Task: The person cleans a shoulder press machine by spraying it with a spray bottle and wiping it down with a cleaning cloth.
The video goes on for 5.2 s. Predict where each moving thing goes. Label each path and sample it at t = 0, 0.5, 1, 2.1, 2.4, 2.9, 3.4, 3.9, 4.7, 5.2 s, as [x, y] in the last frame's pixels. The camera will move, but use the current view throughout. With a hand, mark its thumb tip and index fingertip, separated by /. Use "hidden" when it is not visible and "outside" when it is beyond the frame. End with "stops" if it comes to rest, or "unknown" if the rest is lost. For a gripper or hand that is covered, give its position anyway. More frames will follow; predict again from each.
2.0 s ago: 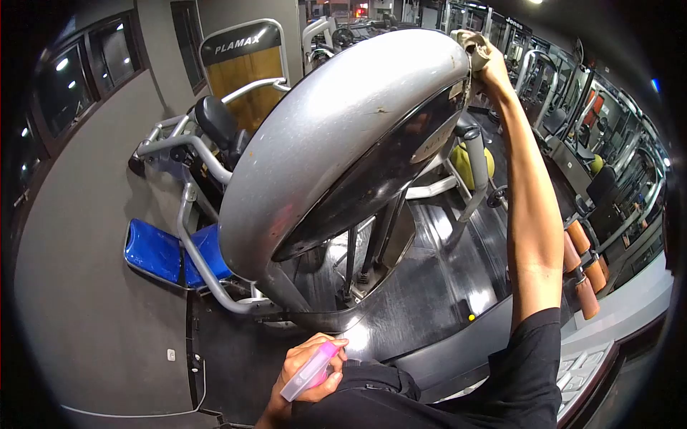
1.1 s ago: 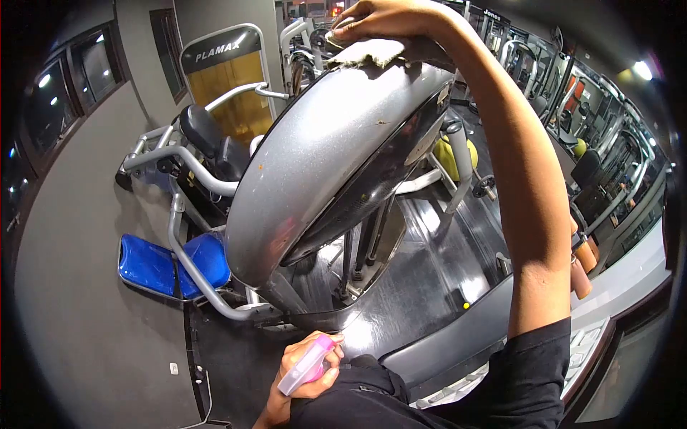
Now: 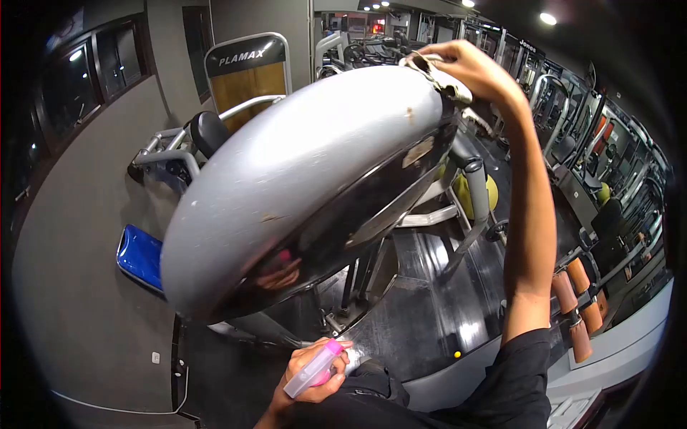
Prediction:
off-white cleaning cloth: [440, 78] [449, 128] [356, 82] [404, 128] [244, 245] [206, 294] [231, 322] [223, 320] [278, 300] [275, 314]
pink and clear spray bottle: [315, 369] [380, 356] [383, 353] [375, 365] [341, 390] [310, 416] outside outside outside outside
left hand: [343, 374]/[340, 370] [403, 354]/[406, 330] [407, 347]/[406, 346] [398, 358]/[395, 355] [364, 382]/[360, 379] [333, 409]/[325, 387] outside/[295, 418] outside/[304, 416] outside/[308, 420] outside/[312, 422]
right hand: [424, 64]/[414, 54] [449, 111]/[444, 105] [374, 127]/[371, 110] [402, 166]/[405, 139] [195, 321]/[175, 292] [214, 334]/[198, 322] [266, 348]/[250, 344] [246, 347]/[235, 343] [297, 323]/[297, 316] [288, 330]/[285, 325]

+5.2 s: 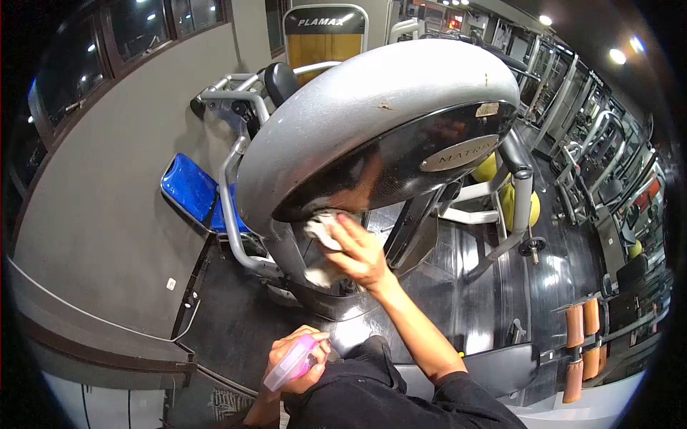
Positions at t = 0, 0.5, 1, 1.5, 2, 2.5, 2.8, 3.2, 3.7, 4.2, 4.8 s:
off-white cleaning cloth: [324, 236] [404, 205] [469, 181] [486, 164] [493, 149] [492, 147] [512, 128] [488, 131] [446, 112] [399, 123] [515, 100]
pink and clear spray bottle: [292, 364] [311, 361] [371, 331] [410, 325] [407, 323] [414, 326] [412, 330] [427, 322] [417, 328] [414, 333] [411, 316]
left hand: [324, 364]/[327, 349] [347, 356]/[349, 340] [399, 324]/[405, 300] [433, 322]/[435, 306] [428, 320]/[424, 297] [436, 320]/[431, 300] [434, 326]/[433, 323] [449, 317]/[448, 304] [440, 321]/[438, 311] [437, 326]/[436, 322] [435, 312]/[415, 279]
right hand: [331, 255]/[331, 247] [387, 222]/[392, 204] [458, 189]/[472, 171] [482, 169]/[492, 153] [494, 156]/[502, 139] [493, 159]/[506, 136] [503, 137]/[512, 118] [492, 155]/[499, 128] [432, 170]/[428, 132] [419, 179]/[415, 153] [526, 99]/[532, 74]

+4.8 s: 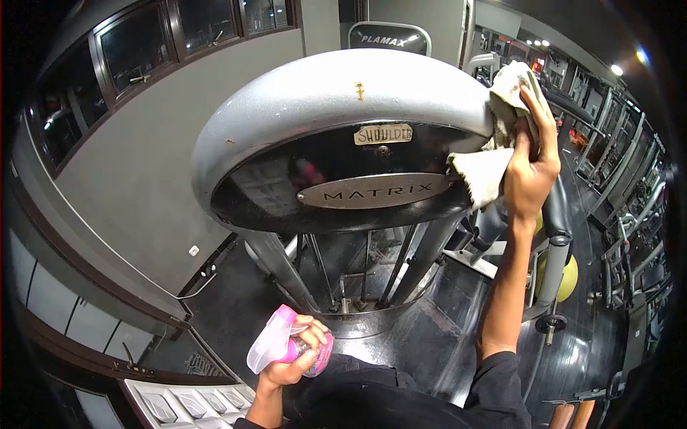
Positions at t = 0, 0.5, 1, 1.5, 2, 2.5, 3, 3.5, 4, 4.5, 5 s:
off-white cleaning cloth: [502, 129] [402, 106] [421, 168] [463, 156] [425, 223] [344, 192] [175, 174] [237, 233] [336, 224] [415, 227] [319, 239]
pink and clear spray bottle: [284, 343] [294, 333] [290, 336] [301, 334] [298, 339] [285, 344] [268, 360] [268, 366] [292, 348] [283, 348] [277, 358]
left hand: [317, 355]/[306, 312] [324, 345]/[318, 311] [321, 349]/[310, 309] [333, 347]/[324, 310] [328, 350]/[322, 323] [317, 352]/[310, 331] [301, 363]/[282, 336] [301, 369]/[279, 341] [327, 357]/[314, 324] [315, 356]/[303, 324] [311, 362]/[294, 334]
right hand: [523, 130]/[526, 89] [417, 135]/[403, 98] [389, 182]/[470, 182] [402, 201]/[472, 144] [406, 244]/[410, 225] [328, 230]/[323, 227] [180, 214]/[172, 202] [239, 271]/[234, 258] [347, 261]/[346, 246] [401, 247]/[408, 235] [305, 269]/[301, 269]

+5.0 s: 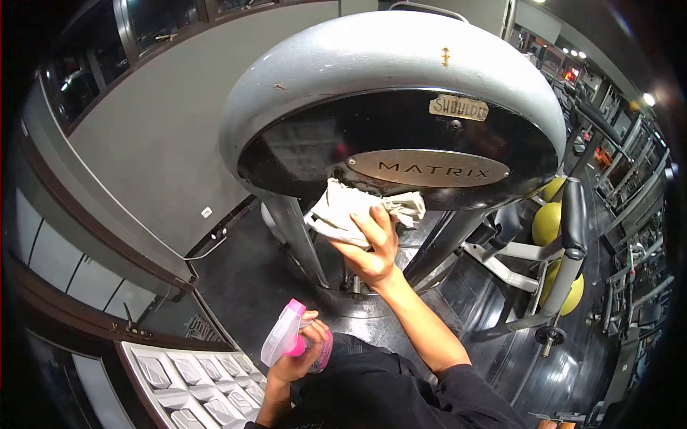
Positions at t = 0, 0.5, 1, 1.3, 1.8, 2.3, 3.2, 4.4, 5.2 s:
off-white cleaning cloth: [354, 212] [349, 233] [341, 224] [335, 227] [289, 233] [296, 214] [284, 213] [248, 234] [264, 261]
pink and clear spray bottle: [291, 337] [293, 339] [282, 336] [277, 338] [268, 345] [249, 354] [224, 305] [267, 354] [250, 372]
left hand: [326, 344]/[313, 313] [327, 348]/[314, 314] [314, 342]/[304, 318] [308, 343]/[295, 315] [297, 348]/[285, 334] [277, 350]/[253, 328] [252, 308]/[235, 282] [291, 347]/[267, 331] [271, 361]/[261, 358]
right hand: [334, 243]/[331, 243] [359, 252]/[347, 228] [352, 238]/[347, 210] [346, 243]/[336, 218] [296, 238]/[293, 216] [300, 221]/[302, 201] [292, 219]/[286, 197] [269, 245]/[250, 238] [270, 247]/[262, 240]

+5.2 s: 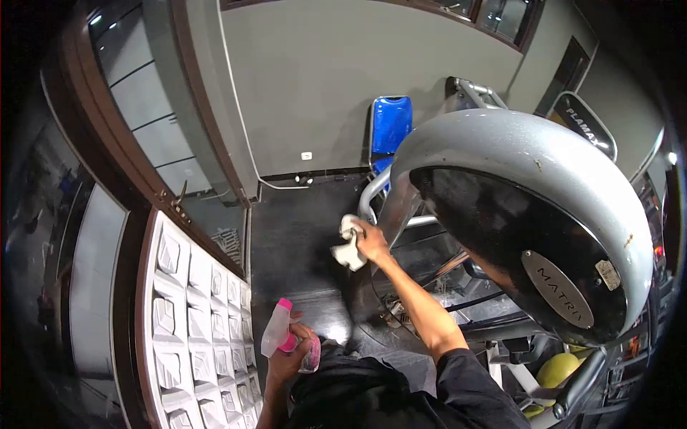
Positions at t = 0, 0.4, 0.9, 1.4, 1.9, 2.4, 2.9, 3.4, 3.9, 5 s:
off-white cleaning cloth: [349, 242] [402, 213] [393, 229] [383, 257] [459, 284] [432, 294] [417, 292] [519, 328] [462, 339] [478, 299]
pink and clear spray bottle: [284, 335] [292, 318] [287, 311] [305, 311] [329, 313] [345, 327] [342, 326] [384, 341] [403, 363] [419, 401]
left hand: [311, 338]/[304, 330] [317, 328]/[312, 309] [311, 320]/[302, 294] [327, 324]/[325, 297] [349, 327]/[350, 304] [363, 341]/[366, 332] [361, 341]/[365, 326] [396, 358]/[396, 355] [415, 376]/[426, 351] [433, 403]/[434, 383]
right hand: [364, 235]/[360, 223] [408, 217]/[423, 206] [407, 219]/[409, 215] [391, 240]/[400, 231] [437, 294]/[447, 279] [431, 305]/[442, 288] [414, 305]/[419, 288] [507, 331]/[524, 313] [460, 346]/[468, 333] [499, 285]/[495, 273]

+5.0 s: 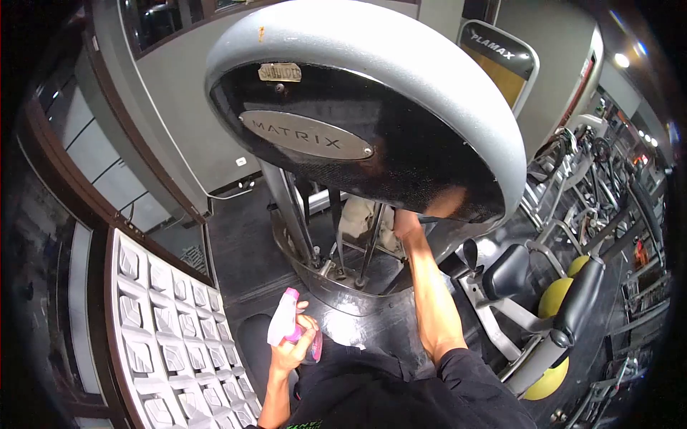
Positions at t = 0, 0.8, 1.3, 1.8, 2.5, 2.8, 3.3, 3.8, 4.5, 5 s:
off-white cleaning cloth: [368, 222] [381, 223] [380, 233] [368, 254] [282, 310] [267, 323] [350, 338] [372, 307] [361, 306] [343, 302]
pink and clear spray bottle: [291, 325] [326, 318] [325, 314] [297, 309] [278, 330] [284, 330] [389, 335] [408, 319] [378, 312] [360, 306]
left hand: [312, 329]/[302, 303] [346, 326]/[339, 299] [345, 323]/[339, 296] [317, 319]/[311, 292] [293, 340]/[284, 317] [303, 335]/[288, 320] [348, 338]/[340, 335] [364, 305]/[357, 302] [360, 304]/[358, 300] [342, 301]/[338, 298]
right hand: [386, 201]/[379, 191] [376, 231]/[371, 210] [381, 252]/[376, 234] [365, 271]/[362, 254] [293, 326]/[280, 296] [300, 355]/[275, 316] [386, 337]/[377, 315] [397, 320]/[403, 320] [367, 314]/[370, 311] [349, 309]/[354, 308]

